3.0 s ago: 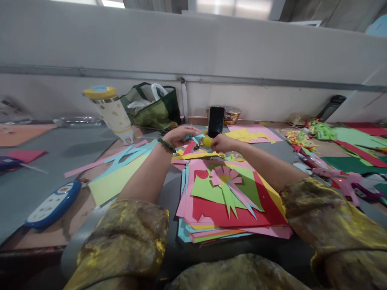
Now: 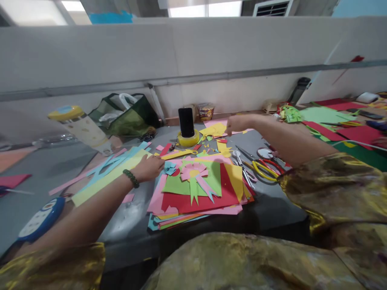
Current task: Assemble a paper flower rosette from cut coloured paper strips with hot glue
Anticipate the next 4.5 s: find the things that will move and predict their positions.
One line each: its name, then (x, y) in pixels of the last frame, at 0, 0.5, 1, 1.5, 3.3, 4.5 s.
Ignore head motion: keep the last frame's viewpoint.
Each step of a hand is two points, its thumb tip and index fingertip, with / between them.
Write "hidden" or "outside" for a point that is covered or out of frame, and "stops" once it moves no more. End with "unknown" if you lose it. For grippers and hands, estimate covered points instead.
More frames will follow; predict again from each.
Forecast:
left hand: (164, 166)/(162, 172) (182, 167)/(181, 158) (221, 154)/(218, 152) (230, 148)/(228, 149) (373, 204)/(360, 245) (287, 212)/(285, 221)

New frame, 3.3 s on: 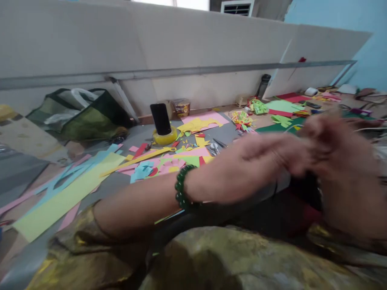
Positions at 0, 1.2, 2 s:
left hand: (299, 165)/(292, 197) (256, 190)/(256, 197) (255, 188)/(255, 193)

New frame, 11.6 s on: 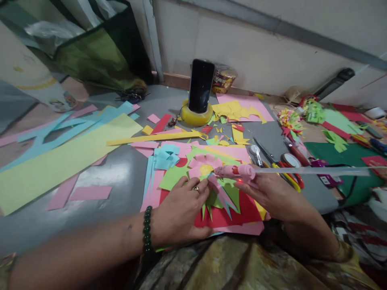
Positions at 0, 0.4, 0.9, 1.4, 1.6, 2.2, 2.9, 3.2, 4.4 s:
pink hot glue gun: (238, 172) (235, 172) (286, 172) (330, 171) (330, 175) (319, 164) (322, 171) stops
left hand: (214, 229)/(211, 187) (214, 228)/(211, 187) (212, 225)/(210, 187) (207, 222)/(209, 186) (207, 223)/(208, 187) (206, 223)/(209, 186) (208, 224)/(209, 187) (214, 229)/(211, 187) (216, 228)/(211, 187)
right hand: (233, 179)/(226, 181) (234, 182)/(235, 189) unknown

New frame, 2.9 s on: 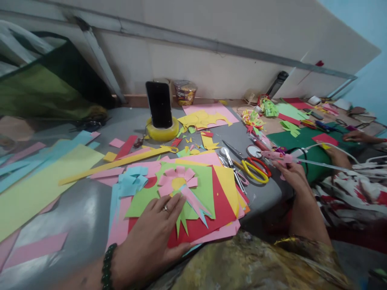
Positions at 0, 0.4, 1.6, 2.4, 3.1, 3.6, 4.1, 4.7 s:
single blue paper petal: hidden hidden (142, 173) (183, 183) (184, 184) (185, 183) (185, 181) (186, 179)

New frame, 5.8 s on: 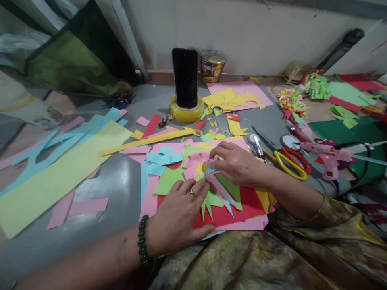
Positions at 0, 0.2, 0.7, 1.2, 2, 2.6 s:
right hand: (215, 169)/(208, 169) (214, 169)/(206, 168) (216, 171)/(211, 175) (230, 161)/(215, 166) (214, 170)/(214, 168) (223, 173)/(224, 168)

